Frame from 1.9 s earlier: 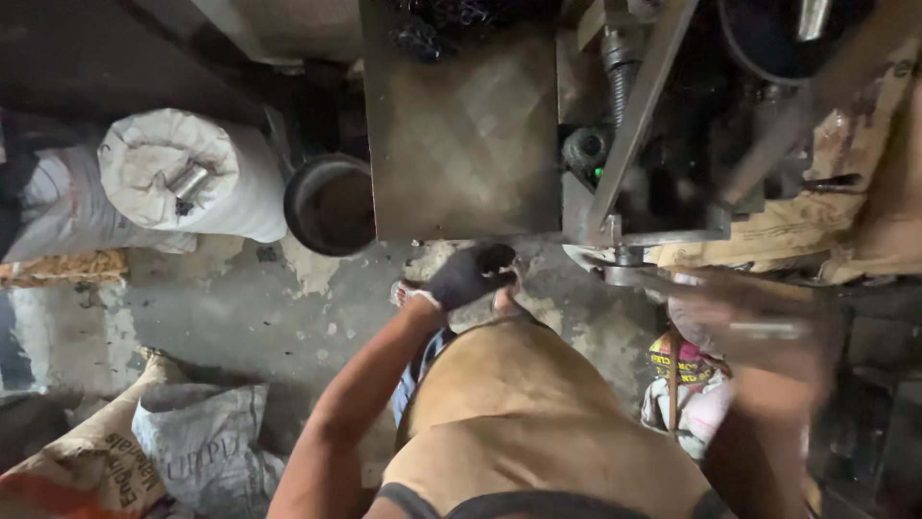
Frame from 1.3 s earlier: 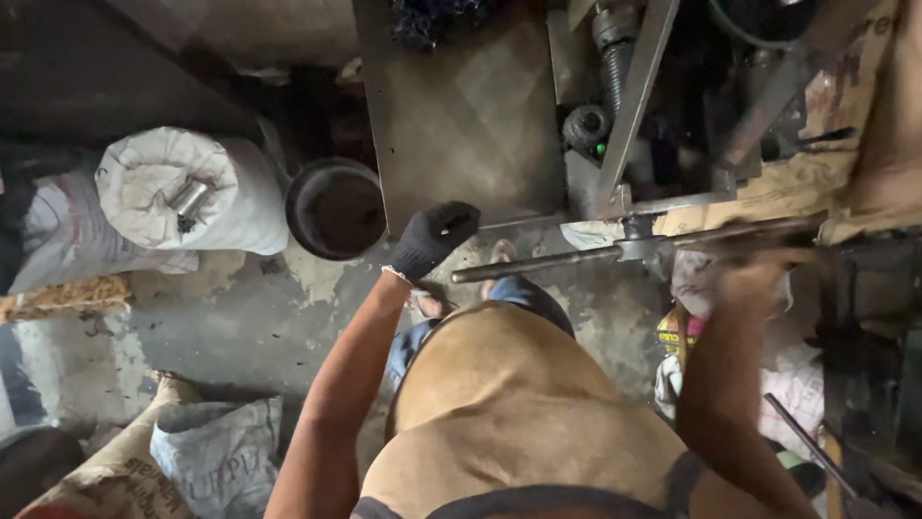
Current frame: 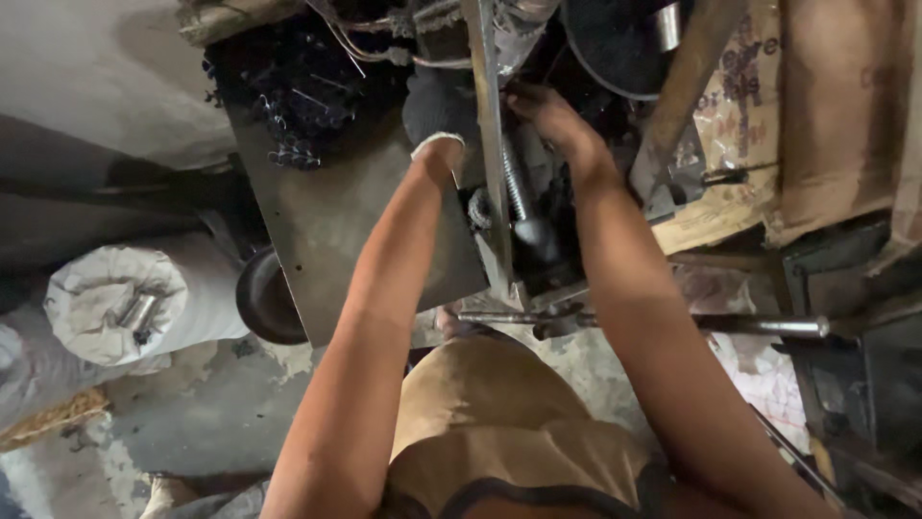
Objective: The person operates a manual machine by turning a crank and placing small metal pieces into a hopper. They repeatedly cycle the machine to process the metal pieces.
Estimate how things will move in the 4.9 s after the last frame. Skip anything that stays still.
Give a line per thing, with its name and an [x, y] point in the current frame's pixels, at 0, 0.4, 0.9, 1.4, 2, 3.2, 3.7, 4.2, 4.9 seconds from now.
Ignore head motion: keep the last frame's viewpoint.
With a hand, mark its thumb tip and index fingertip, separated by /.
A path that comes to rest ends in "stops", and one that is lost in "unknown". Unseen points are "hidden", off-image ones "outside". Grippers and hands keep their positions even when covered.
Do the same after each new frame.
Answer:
thick metal mold half with guide pins: hidden hidden [397, 228] [394, 238] hidden [367, 286] [370, 282] [377, 283] [362, 261]
square metal mold plate with cavities: hidden hidden [416, 229] [412, 253] hidden [437, 239] [437, 239] [437, 239] [396, 258]
black molded ring cluster: hidden hidden hidden hidden hidden [437, 237] [403, 136] hidden hidden
left hand: [477, 85]/[432, 64] [481, 101]/[439, 77] [409, 266]/[361, 232] [407, 246]/[382, 199] [453, 279]/[464, 220] [401, 315]/[336, 255] [403, 314]/[333, 251] [403, 312]/[340, 254] [372, 302]/[347, 231]
right hand: [511, 99]/[508, 86] [571, 217]/[574, 193] [576, 233]/[580, 228] [574, 240]/[580, 239] [574, 237]/[580, 235] [457, 239]/[464, 232] [412, 120]/[419, 114] [463, 265]/[438, 219] [400, 296]/[378, 239]

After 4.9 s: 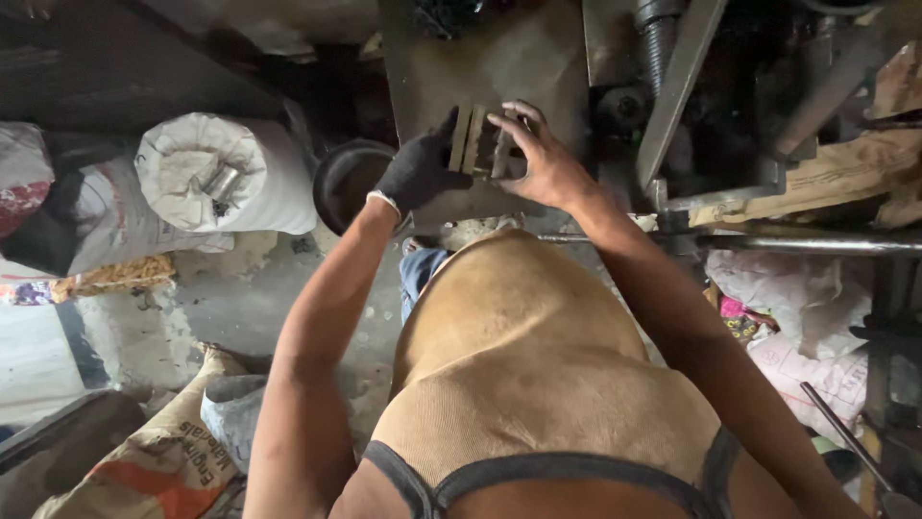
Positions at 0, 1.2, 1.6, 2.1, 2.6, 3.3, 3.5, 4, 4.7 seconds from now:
long steel crank bar: [735, 242] [735, 242] [735, 242] [735, 242] [598, 262] [657, 242] [653, 247] [616, 214] [643, 232]
left hand: [467, 185]/[457, 105] [596, 21]/[582, 25] [599, 0]/[591, 7] outside [447, 197]/[439, 175] [521, 274]/[508, 256] [512, 281]/[485, 277] [491, 247]/[465, 234] [541, 255]/[524, 250]
right hand: [495, 186]/[492, 114] [704, 172]/[714, 170] [701, 180]/[706, 181] [740, 253]/[760, 236] [711, 250]/[756, 227] outside/[901, 218] [890, 200]/[895, 197] [875, 161]/[857, 147] [909, 161]/[895, 163]

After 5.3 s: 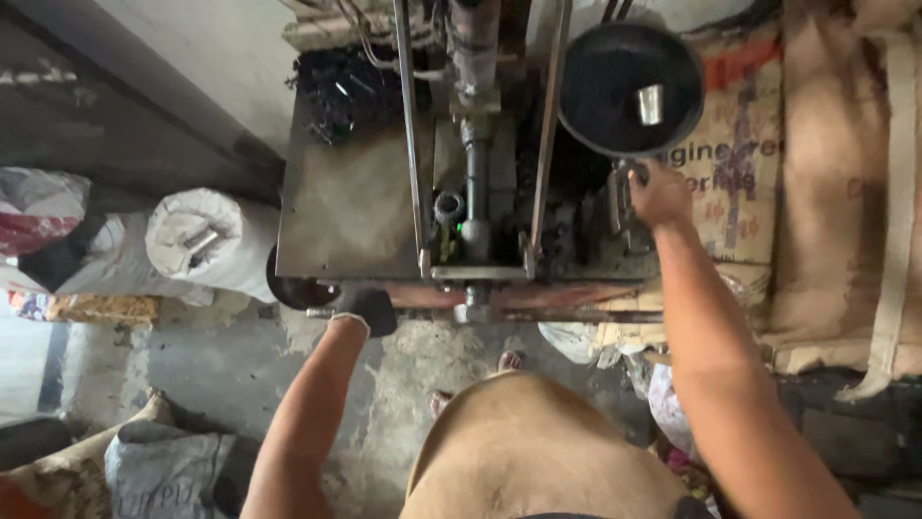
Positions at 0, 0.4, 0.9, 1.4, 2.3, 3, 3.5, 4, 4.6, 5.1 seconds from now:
long steel crank bar: [483, 313] [483, 316] [485, 316] [487, 318] [490, 319] [490, 317] [493, 312] [487, 306] [497, 297] [500, 297]
left hand: [386, 318]/[380, 313] [397, 325]/[384, 319] [401, 320]/[385, 321] [402, 318]/[388, 322] [405, 318]/[390, 321] [408, 319]/[392, 321] [404, 313]/[393, 315] [405, 308]/[392, 310] [410, 305]/[402, 303] [375, 302]/[370, 293]
right hand: [629, 173]/[639, 160] [630, 170]/[642, 163] [631, 167]/[641, 165] [632, 167]/[643, 164] [636, 166]/[643, 161] [636, 171]/[644, 165] [650, 161]/[650, 161] [666, 152]/[659, 148] [681, 227]/[681, 209] [684, 225]/[679, 214]

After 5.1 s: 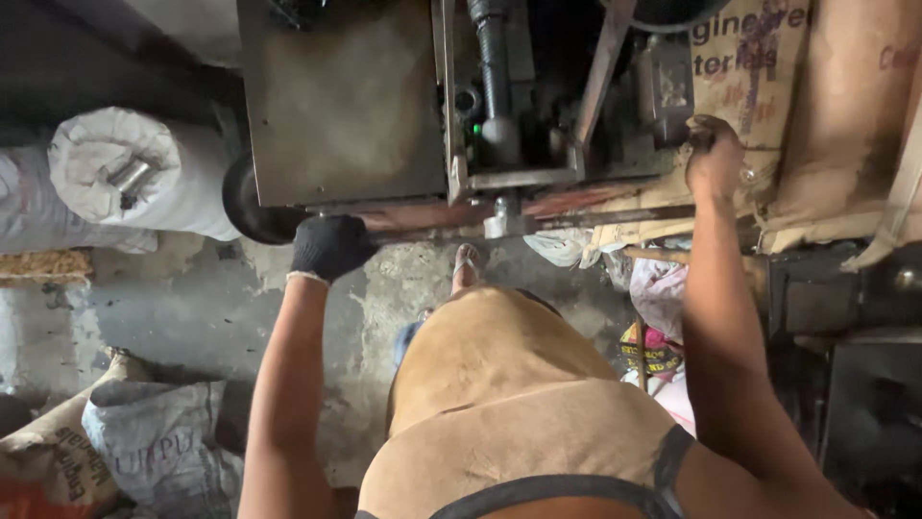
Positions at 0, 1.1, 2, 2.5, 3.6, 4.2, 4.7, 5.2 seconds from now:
long steel crank bar: [511, 225] [513, 242] [565, 249] [524, 245] [555, 254] stops
thick metal mold half with guide pins: hidden hidden hidden hidden [395, 91] [369, 93] [347, 94] [347, 131]
square metal mold plate with cavities: hidden hidden hidden hidden [412, 108] [388, 112] [367, 115] [370, 139]
left hand: [376, 244]/[366, 234] [376, 245]/[362, 240] [398, 259]/[387, 264] [352, 212]/[360, 200] [409, 101]/[404, 76] [451, 15]/outside [350, 128]/[313, 86] [371, 157]/[326, 80]

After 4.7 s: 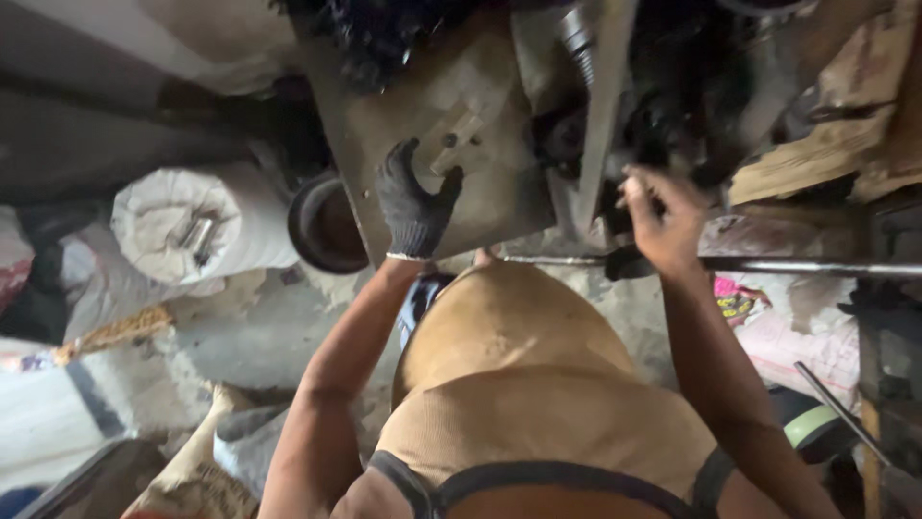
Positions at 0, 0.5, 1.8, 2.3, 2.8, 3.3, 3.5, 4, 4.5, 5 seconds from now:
thick metal mold half with guide pins: [449, 138] [456, 178] [473, 162] [415, 220] [414, 211] [422, 214] [427, 218] [407, 210] [418, 200] [475, 88]
square metal mold plate with cavities: [464, 147] [470, 172] hidden [467, 166] [467, 166] [467, 166] [470, 173] [435, 214] [436, 208] [491, 99]
black molded ring cluster: hidden hidden hidden [468, 165] [464, 101] hidden hidden hidden hidden hidden
left hand: [457, 173]/[414, 140] [482, 197]/[426, 130] [490, 212]/[490, 151] [443, 248]/[390, 189] [447, 243]/[379, 183] [451, 241]/[389, 185] [453, 246]/[404, 193] [419, 246]/[386, 178] [442, 246]/[396, 200] [495, 124]/[459, 94]
right hand: [633, 176]/[634, 164] [645, 178]/[647, 182] [643, 177]/[651, 178] [493, 154]/[508, 144] [485, 94]/[497, 93] [480, 125]/[473, 86] [517, 181]/[470, 139] [448, 246]/[420, 185] [466, 235]/[482, 180] [648, 185]/[669, 168]

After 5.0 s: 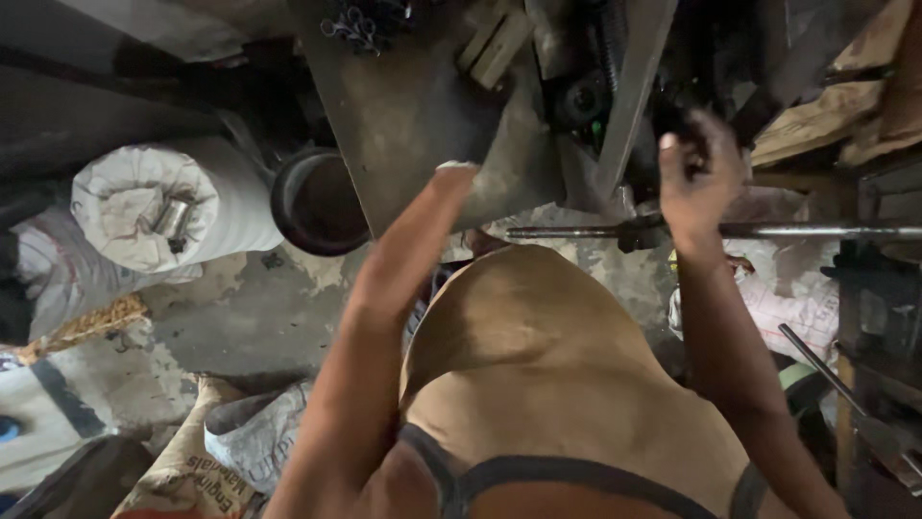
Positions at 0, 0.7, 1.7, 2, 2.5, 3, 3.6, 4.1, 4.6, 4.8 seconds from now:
long steel crank bar: [728, 231] [728, 231] [728, 231] [728, 231] [554, 249] [705, 201] [644, 214] [585, 172] [599, 187] [608, 192]
left hand: [508, 80]/[469, 47] outside [526, 1]/outside [442, 139]/[444, 113] [410, 222]/[403, 199] [451, 224]/[453, 203] [503, 261]/[475, 265] [435, 230]/[412, 214] [491, 256]/[459, 240] [501, 243]/[479, 236]
right hand: [670, 141]/[692, 122] [657, 152]/[670, 147] [662, 140]/[668, 133] [764, 241]/[784, 226] [633, 223]/[647, 202] [713, 207]/[694, 217] [868, 118]/[872, 106] [805, 101]/[785, 94] [774, 118]/[762, 109] [810, 98]/[806, 86]

